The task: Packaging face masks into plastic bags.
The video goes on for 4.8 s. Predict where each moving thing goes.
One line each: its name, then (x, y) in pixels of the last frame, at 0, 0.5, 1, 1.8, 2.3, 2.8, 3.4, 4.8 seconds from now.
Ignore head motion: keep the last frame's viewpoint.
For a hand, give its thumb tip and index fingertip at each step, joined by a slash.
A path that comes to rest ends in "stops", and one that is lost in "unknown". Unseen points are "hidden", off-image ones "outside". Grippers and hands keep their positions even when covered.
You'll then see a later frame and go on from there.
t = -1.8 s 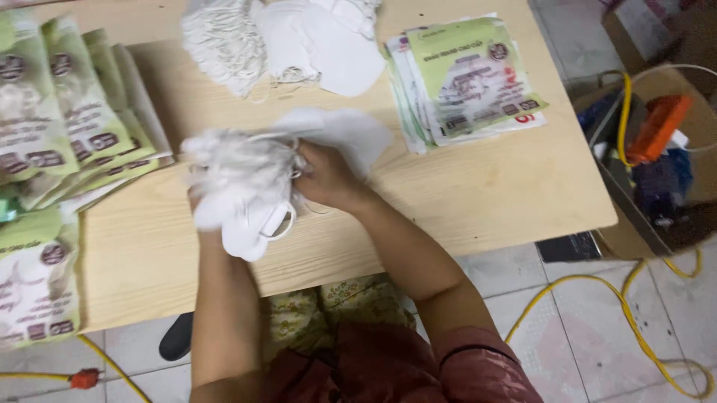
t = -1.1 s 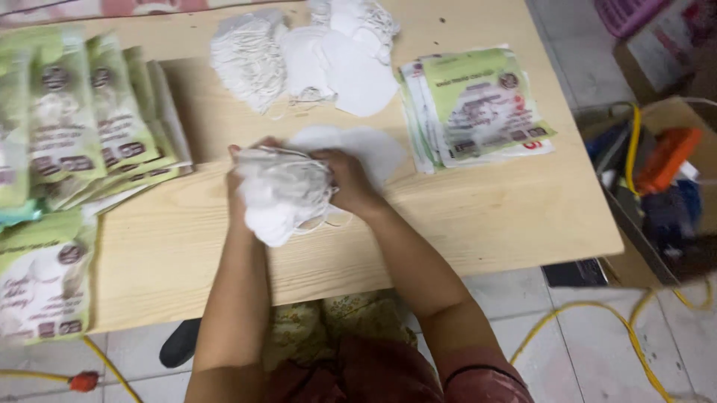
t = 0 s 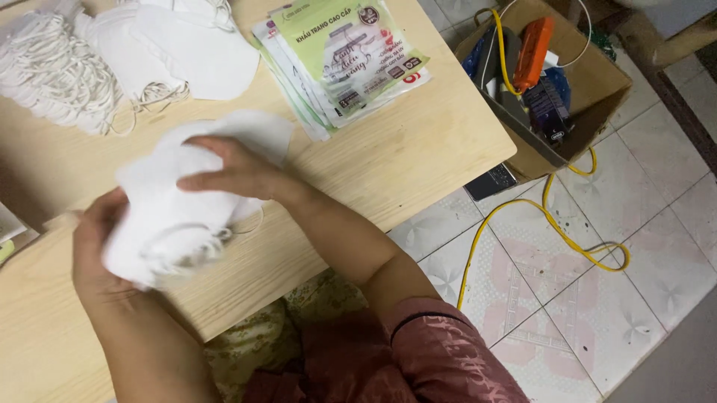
stack of white face masks: (170, 213) (152, 186) (107, 223) (118, 224) stops
left hand: (126, 193)/(154, 176) (122, 193)/(111, 173) (60, 201)/(98, 192) (56, 198)/(108, 184) (74, 197)/(119, 194) (68, 193)/(117, 191) (63, 196)/(110, 186) (65, 191)/(110, 177)
right hand: (183, 183)/(187, 141) (170, 171)/(174, 137) (144, 245)/(125, 209) (151, 216)/(128, 178) (150, 226)/(139, 221) (143, 234)/(133, 218) (152, 210)/(127, 204) (148, 220)/(128, 213)

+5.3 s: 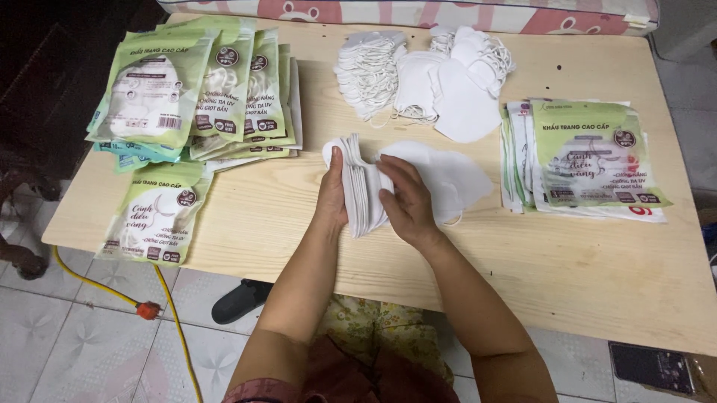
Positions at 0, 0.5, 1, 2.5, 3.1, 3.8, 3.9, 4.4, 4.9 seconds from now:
stack of white face masks: (357, 186) (358, 186) (358, 185) (361, 185) (363, 186) (363, 186) (363, 186) (366, 185) (417, 139)
left hand: (343, 143)/(363, 151) (340, 144)/(359, 158) (342, 143)/(362, 155) (343, 144)/(363, 156) (345, 143)/(363, 155) (345, 143)/(364, 155) (345, 141)/(364, 155) (346, 143)/(362, 158) (351, 151)/(348, 149)
right hand: (383, 189)/(379, 167) (369, 199)/(371, 181) (387, 189)/(374, 179) (380, 194)/(376, 173) (391, 184)/(380, 168) (391, 183)/(383, 167) (387, 186)/(378, 173) (388, 184)/(393, 154) (435, 158)/(435, 145)

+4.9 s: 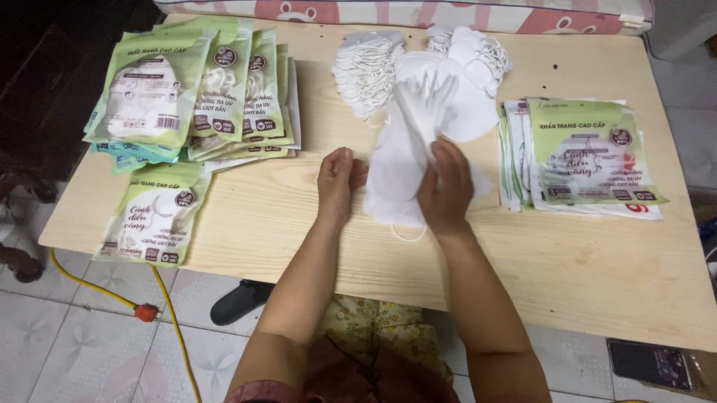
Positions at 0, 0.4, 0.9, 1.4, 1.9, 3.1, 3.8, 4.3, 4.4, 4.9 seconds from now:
stack of white face masks: (414, 140) (452, 128) (376, 158) (381, 149) (387, 158) (432, 134) (454, 216) (450, 221) (452, 220) (456, 226)
green printed plastic mask bag: (589, 152) (589, 152) (589, 152) (589, 152) (589, 152) (292, 227) (310, 229) (309, 250) (333, 252) (327, 253)
left hand: (349, 152)/(346, 151) (366, 165)/(369, 156) (383, 181)/(381, 164) (388, 164)/(368, 145) (509, 138)/(501, 122) (236, 226)/(256, 213) (323, 248)/(327, 234) (355, 212)/(357, 201) (361, 210)/(367, 188) (382, 273)/(371, 239)
right hand: (433, 159)/(432, 146) (466, 153)/(512, 138) (407, 177)/(422, 143) (400, 172)/(407, 147) (427, 156)/(437, 135) (443, 158)/(461, 135) (475, 237)/(492, 217) (472, 240)/(490, 221) (472, 240)/(490, 221) (474, 244)/(493, 226)

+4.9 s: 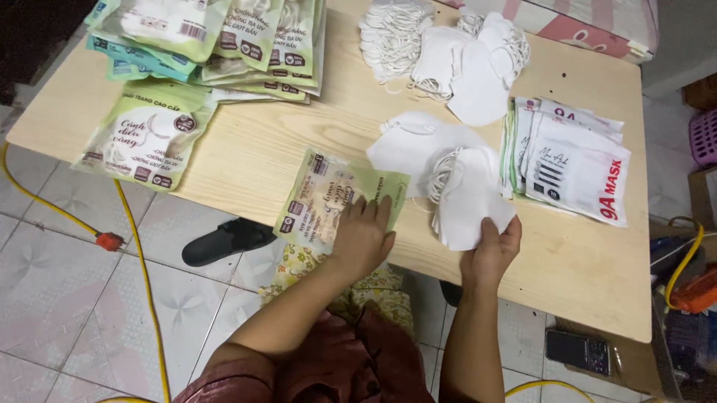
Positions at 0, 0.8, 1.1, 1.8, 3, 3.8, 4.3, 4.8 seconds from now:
stack of white face masks: (468, 199) (449, 236) (402, 290) (406, 289) (359, 218) (354, 269) (381, 258) (395, 252)
green printed plastic mask bag: (339, 204) (326, 198) (333, 210) (341, 222) (359, 212) (359, 265) (386, 248) (401, 239)
left hand: (390, 232)/(387, 197) (364, 229)/(367, 205) (377, 232)/(379, 212) (346, 219)/(356, 197) (399, 250)/(410, 231) (390, 262)/(389, 227) (359, 217)/(362, 218) (358, 247)/(359, 238)
right hand: (483, 218)/(503, 204) (477, 235)/(488, 214) (418, 264)/(395, 224) (429, 265)/(409, 228) (397, 247)/(405, 225) (392, 266)/(391, 254) (422, 233)/(430, 221) (453, 217)/(457, 215)

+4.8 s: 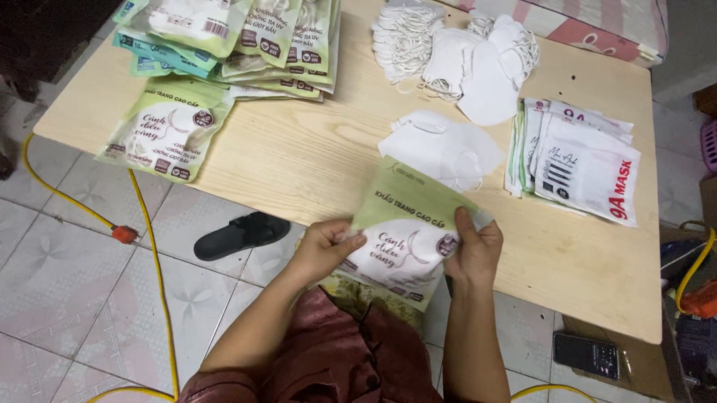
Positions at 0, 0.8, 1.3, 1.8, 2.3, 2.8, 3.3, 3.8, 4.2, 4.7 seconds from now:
stack of white face masks: (401, 246) (181, 177) (165, 128) (150, 125) stops
green printed plastic mask bag: (408, 233) (188, 173) (168, 127) (153, 127) stops
white folded face mask: (421, 143) (421, 143) (421, 143) (421, 143) (421, 143) (421, 137) (401, 143) (395, 164) stops
left hand: (365, 240)/(366, 231) (166, 215)/(159, 187) (137, 165)/(156, 126) (154, 184)/(164, 139) (376, 116)/(383, 105) (382, 119)/(387, 103) (380, 127)/(387, 119) (384, 130)/(393, 125) stops
right hand: (459, 212)/(463, 210) (406, 210)/(403, 201) (387, 216)/(385, 211) (438, 165)/(442, 158) (417, 162)/(437, 127) (427, 150)/(424, 138) (442, 146)/(450, 135) (454, 152)/(491, 135) (464, 138)/(484, 127) (440, 142)/(457, 129)

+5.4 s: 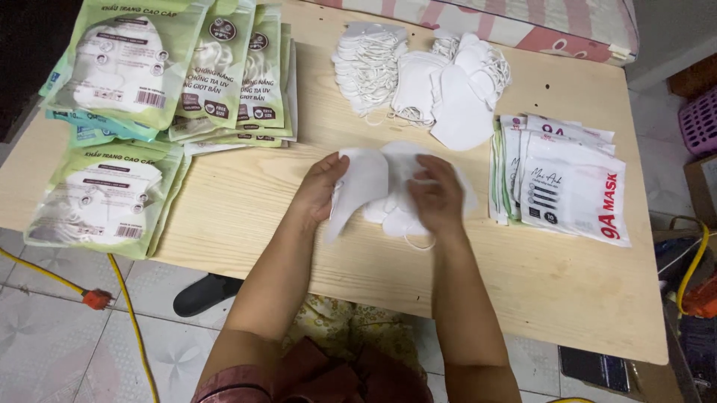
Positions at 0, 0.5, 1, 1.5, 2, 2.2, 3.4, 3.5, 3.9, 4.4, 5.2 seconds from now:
white folded face mask: (356, 188) (344, 227) hidden hidden hidden hidden hidden hidden hidden hidden hidden
white folded face mask: (431, 185) (363, 218) (363, 189) (357, 193) (349, 196) hidden hidden hidden hidden hidden hidden
white folded face mask: (401, 215) (401, 215) (401, 215) (425, 197) (404, 218) (367, 211) (356, 181) (357, 180) hidden hidden hidden
white folded face mask: hidden hidden hidden hidden hidden hidden (437, 176) (446, 174) (375, 207) (348, 172) (352, 172)
white folded face mask: hidden (393, 162) (393, 162) (393, 162) (393, 162) (393, 162) (393, 162) (393, 162) (393, 162) (393, 162) (411, 175)
left hand: (348, 161)/(354, 156) (365, 189)/(376, 185) (350, 165)/(358, 165) (353, 165)/(359, 163) (354, 170)/(361, 171) (360, 175)/(368, 179) (334, 156)/(340, 157) (334, 157)/(340, 157) (358, 176)/(360, 181) (325, 149)/(326, 147) (327, 150)/(331, 147)
right hand: (411, 179)/(420, 159) (384, 209)/(386, 204) (429, 176)/(459, 153) (436, 176)/(451, 162) (425, 179)/(432, 173) (392, 182)/(396, 173) (460, 165)/(462, 161) (482, 162)/(484, 161) (395, 188)/(400, 180) (437, 163)/(437, 161) (439, 172)/(453, 153)

